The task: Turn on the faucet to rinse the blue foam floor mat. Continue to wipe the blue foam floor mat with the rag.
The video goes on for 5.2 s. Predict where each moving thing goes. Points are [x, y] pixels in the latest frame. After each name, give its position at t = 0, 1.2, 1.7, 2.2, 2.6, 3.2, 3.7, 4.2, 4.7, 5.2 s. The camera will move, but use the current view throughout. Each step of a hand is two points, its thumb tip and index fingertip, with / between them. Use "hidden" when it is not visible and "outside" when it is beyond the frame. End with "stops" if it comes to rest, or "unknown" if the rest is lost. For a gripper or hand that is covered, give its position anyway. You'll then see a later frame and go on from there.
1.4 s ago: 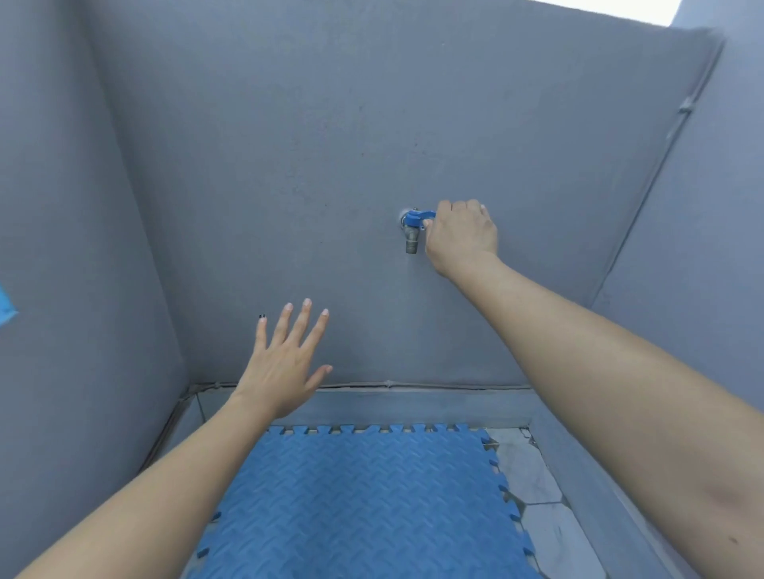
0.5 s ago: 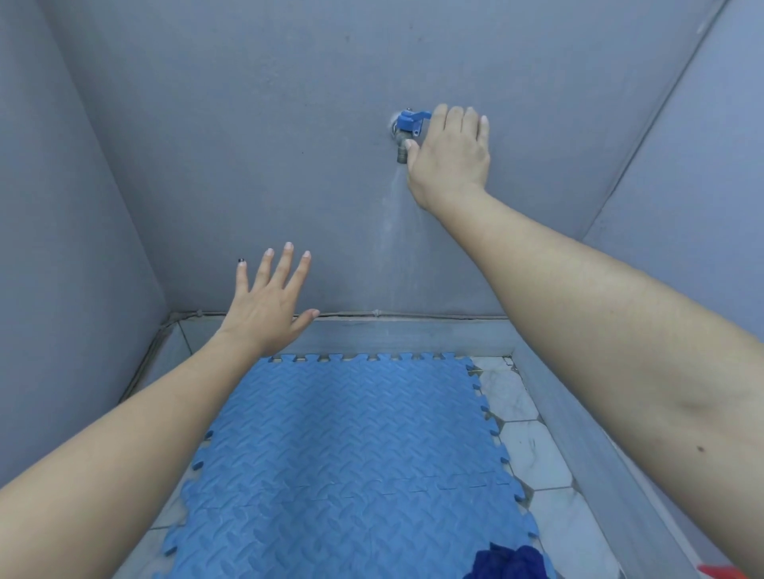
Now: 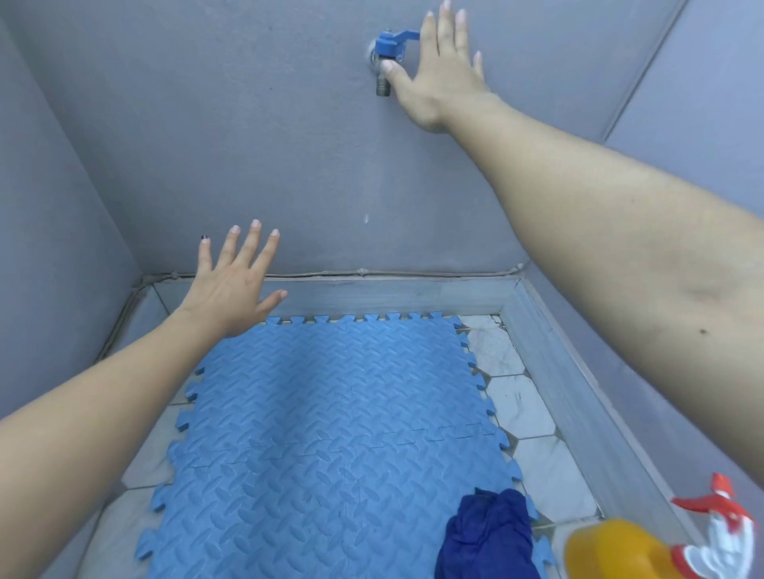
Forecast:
blue foam floor mat: [337, 439] [343, 440] [340, 449] [334, 437] [338, 427] [347, 448] stops
dark blue rag: [487, 540] [429, 456] [432, 464] [423, 386] [433, 382] [324, 338] [261, 544] [238, 561] [249, 384] [296, 346]
left hand: [286, 286]/[271, 227] [417, 460]/[409, 440] [456, 486]/[450, 468] [441, 397]/[440, 375] [462, 401]/[464, 378] [303, 354]/[304, 331] [270, 570]/[290, 537] outside/[274, 557] [268, 386]/[264, 365] [299, 352]/[287, 333]
right hand: [391, 59]/[434, 12] [480, 438]/[476, 409] [482, 434]/[476, 407] [477, 431]/[474, 409] [478, 432]/[474, 410] [480, 430]/[474, 409] [477, 429]/[471, 406] [477, 430]/[476, 409] [475, 432]/[474, 410] [431, 431]/[433, 401]

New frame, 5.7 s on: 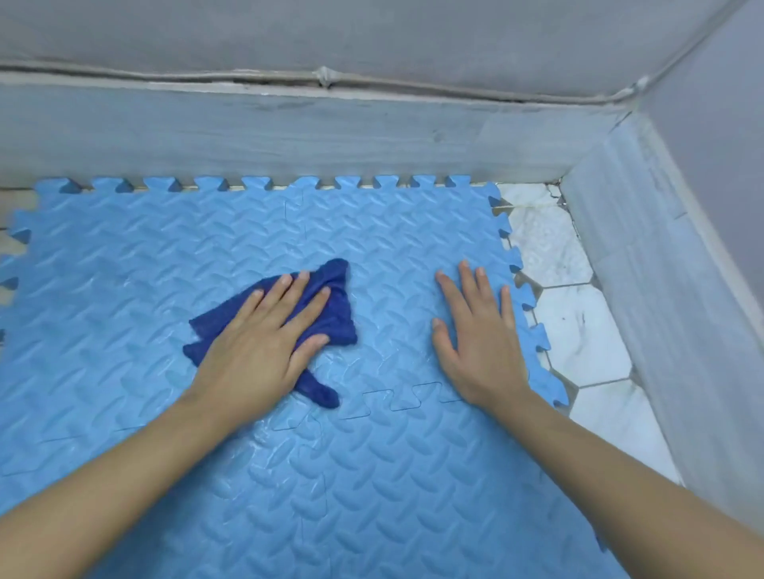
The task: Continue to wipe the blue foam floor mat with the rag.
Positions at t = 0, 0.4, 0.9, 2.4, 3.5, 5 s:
blue foam floor mat: [316, 424] [362, 434] [321, 400] [420, 443] [346, 405] [377, 421]
dark blue rag: [284, 322] [316, 344] [348, 275] [473, 520] [421, 379] [638, 469]
left hand: [321, 334]/[320, 288] [373, 389]/[380, 343] [411, 296]/[409, 260] outside/[551, 545] [467, 432]/[461, 390] outside
right hand: [441, 320]/[442, 276] [458, 308]/[466, 275] [465, 311]/[463, 271] outside [540, 530]/[558, 469] outside

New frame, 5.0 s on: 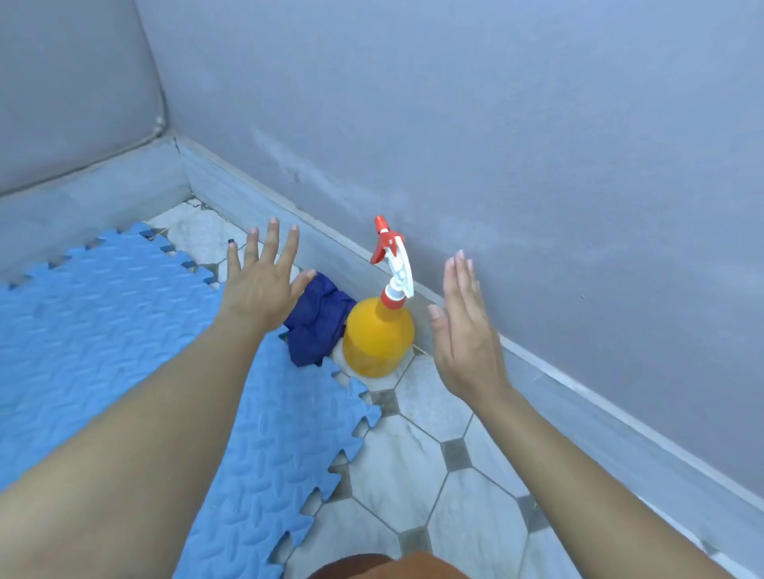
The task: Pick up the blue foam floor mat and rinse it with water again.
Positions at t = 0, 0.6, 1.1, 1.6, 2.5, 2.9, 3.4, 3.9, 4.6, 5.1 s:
blue foam floor mat: [119, 370] [119, 370] [119, 370] [31, 462] outside outside outside outside outside outside
left hand: [309, 270]/[291, 226] outside outside outside unknown
right hand: [435, 301]/[452, 262] [66, 207]/[76, 146] [133, 333]/[161, 265] [144, 273]/[199, 250] [15, 116]/[81, 101] outside unknown

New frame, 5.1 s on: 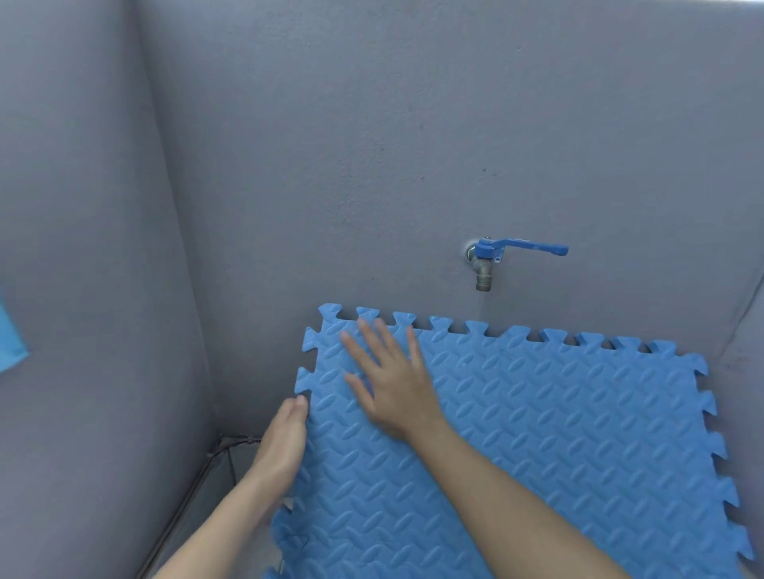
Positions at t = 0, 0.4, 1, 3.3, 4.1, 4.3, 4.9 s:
faucet with blue lever handle: [493, 249] [493, 249] [493, 249] [493, 249] [493, 249] [492, 229] [491, 241]
blue foam floor mat: [519, 484] [471, 505] [451, 537] [426, 544] [422, 524] [428, 530] outside
left hand: [303, 392]/[320, 407] [315, 391]/[306, 411] [311, 371]/[281, 368] [296, 403]/[258, 405] stops
right hand: [351, 373]/[347, 335] [491, 394]/[503, 354] [361, 414]/[361, 369] [506, 424]/[529, 384] [456, 303]/[491, 254] [478, 271]/[528, 223] [604, 452]/[669, 437]

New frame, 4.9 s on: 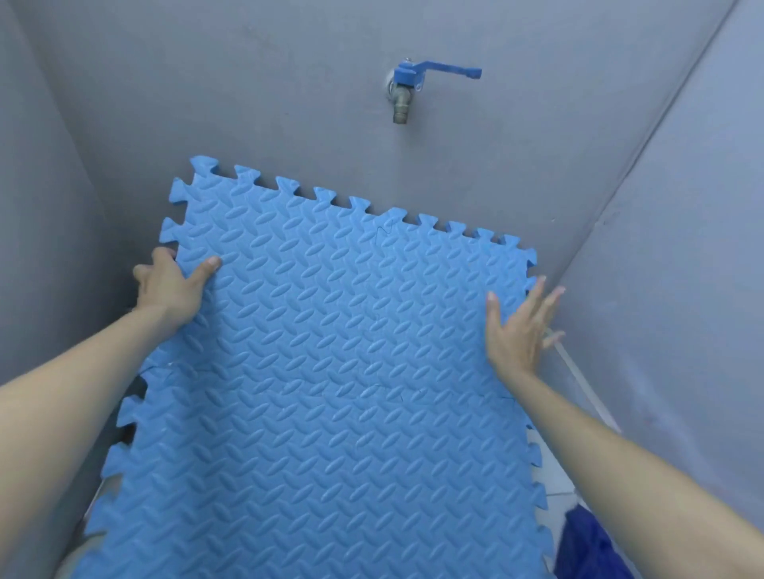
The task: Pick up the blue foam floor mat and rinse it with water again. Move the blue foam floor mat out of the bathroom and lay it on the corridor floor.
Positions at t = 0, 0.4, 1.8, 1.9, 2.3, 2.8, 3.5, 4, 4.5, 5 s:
blue foam floor mat: [340, 388] [361, 395] [348, 362] [349, 363] [349, 364] [359, 379] [396, 375] [524, 421] [489, 455] [326, 494]
left hand: [217, 254]/[175, 260] [233, 317]/[191, 271] [200, 330]/[115, 287] [215, 352]/[117, 292] [221, 366]/[153, 325] [219, 368]/[150, 328] [203, 273]/[106, 268] [357, 200]/[198, 256] [605, 472]/[558, 390] [556, 443]/[516, 415]
right hand: [493, 291]/[545, 280] [523, 346]/[542, 368] [488, 337]/[526, 311] [490, 337]/[528, 311] [512, 334]/[538, 331] [514, 359]/[532, 364] [624, 290]/[671, 355] outside [667, 374]/[672, 377] outside/[676, 347]

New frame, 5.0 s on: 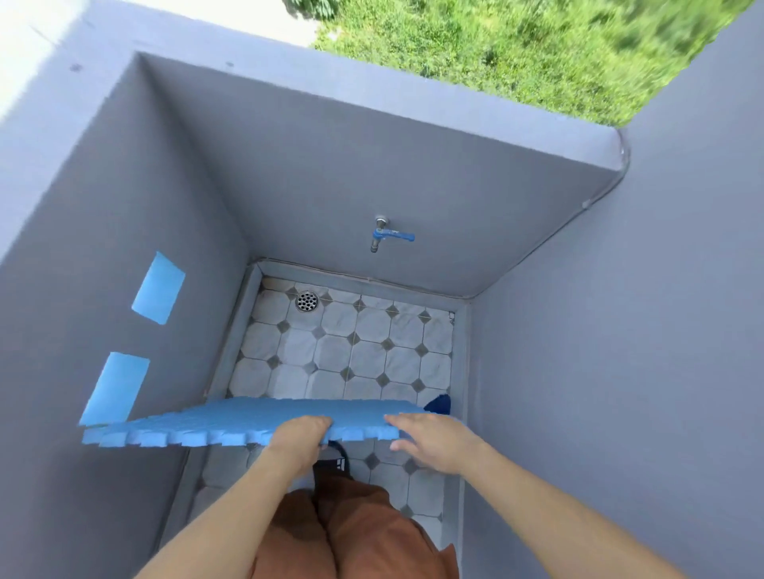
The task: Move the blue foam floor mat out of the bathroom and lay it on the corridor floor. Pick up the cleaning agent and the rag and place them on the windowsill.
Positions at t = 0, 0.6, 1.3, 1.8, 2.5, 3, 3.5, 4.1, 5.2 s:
blue foam floor mat: [269, 419] outside hidden hidden outside outside outside stops
left hand: [315, 440]/[324, 421] outside/[210, 555] outside unknown
right hand: [390, 443]/[389, 416] [310, 513]/[304, 469] outside unknown

